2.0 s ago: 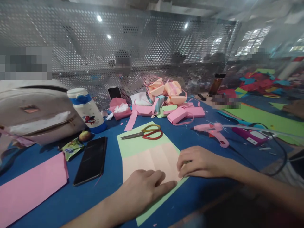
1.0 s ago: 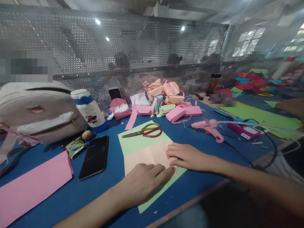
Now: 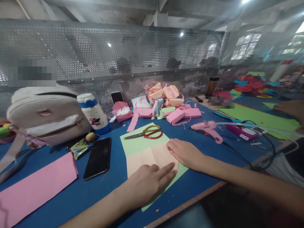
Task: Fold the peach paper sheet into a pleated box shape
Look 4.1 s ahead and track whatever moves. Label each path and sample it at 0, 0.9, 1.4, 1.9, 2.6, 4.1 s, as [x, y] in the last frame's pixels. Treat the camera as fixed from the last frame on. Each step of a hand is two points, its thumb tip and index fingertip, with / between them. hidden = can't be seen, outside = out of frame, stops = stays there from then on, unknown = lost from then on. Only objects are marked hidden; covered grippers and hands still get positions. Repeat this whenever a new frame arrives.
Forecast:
right hand: [172, 151]/[169, 152] [186, 158]/[177, 156] [181, 175]/[170, 171] [182, 182]/[171, 171] [187, 186]/[172, 173] [184, 163]/[174, 160]

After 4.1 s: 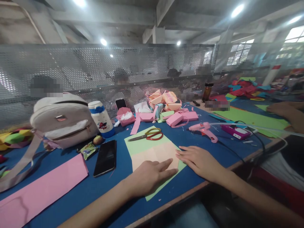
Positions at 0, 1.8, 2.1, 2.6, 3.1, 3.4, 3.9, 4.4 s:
peach paper sheet: [154, 158] [155, 157] [155, 157] [154, 156] [154, 155] [157, 161] [158, 164] [158, 164]
left hand: [162, 178]/[177, 170] [163, 178]/[178, 170] [163, 176]/[178, 169] [162, 175]/[178, 169] [161, 171]/[174, 163] [146, 164]/[150, 157] [148, 176]/[151, 180] [151, 173]/[152, 175]

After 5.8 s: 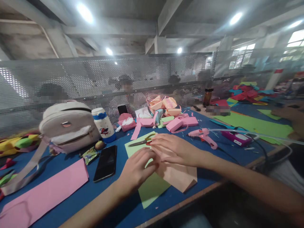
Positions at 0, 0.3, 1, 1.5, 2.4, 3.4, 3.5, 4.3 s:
peach paper sheet: [174, 168] [177, 178] [166, 174] [170, 172] [170, 164] [171, 168] stops
left hand: [157, 162]/[158, 164] [155, 157]/[155, 163] [150, 152]/[153, 151] [153, 153]/[148, 148] [151, 154]/[149, 148] [149, 157]/[145, 164] [149, 158]/[146, 164] [147, 159]/[145, 164]
right hand: [160, 162]/[151, 148] [154, 160]/[151, 153] [153, 146]/[154, 147] [150, 151]/[150, 151] [149, 152]/[151, 154] [148, 156]/[151, 154] stops

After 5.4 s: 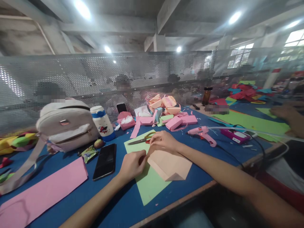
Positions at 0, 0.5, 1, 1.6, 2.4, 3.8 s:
peach paper sheet: [169, 163] [169, 163] [166, 170] [160, 163] [155, 156] [149, 147]
left hand: [146, 157]/[142, 163] [146, 158]/[142, 165] [147, 155]/[142, 162] [144, 148]/[144, 148] [146, 152]/[145, 144] [132, 142]/[131, 136]
right hand: [151, 144]/[150, 146] [152, 142]/[151, 144] [149, 145]/[148, 146] [154, 139]/[149, 136] [159, 127]/[160, 130] [157, 130]/[154, 128]

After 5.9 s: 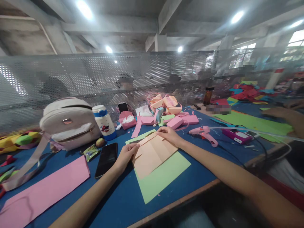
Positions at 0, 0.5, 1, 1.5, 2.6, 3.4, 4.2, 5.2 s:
peach paper sheet: [153, 155] [152, 158] [151, 154] [149, 152] [150, 150] [151, 158] [151, 159] [148, 147]

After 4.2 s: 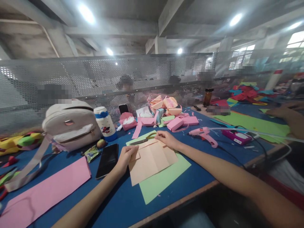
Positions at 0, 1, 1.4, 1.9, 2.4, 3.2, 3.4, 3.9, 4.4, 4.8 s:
peach paper sheet: [152, 160] [149, 148] [148, 148] [149, 148] [150, 150] [149, 147] [150, 147] [150, 151] [148, 151] [149, 154]
left hand: [140, 144]/[140, 152] [140, 145]/[138, 149] [138, 144]/[137, 149] [138, 144]/[137, 148] [141, 144]/[137, 139] [135, 143]/[134, 137] [135, 143]/[133, 137] [135, 141]/[134, 141] [130, 140]/[130, 144] [133, 140]/[130, 145]
right hand: [154, 137]/[159, 140] [154, 139]/[158, 139] [154, 139]/[158, 139] [155, 139]/[159, 139] [156, 134]/[156, 133] [159, 133]/[157, 128] [160, 134]/[157, 128] [158, 135]/[157, 132] [156, 134]/[157, 132] [157, 132]/[159, 134]

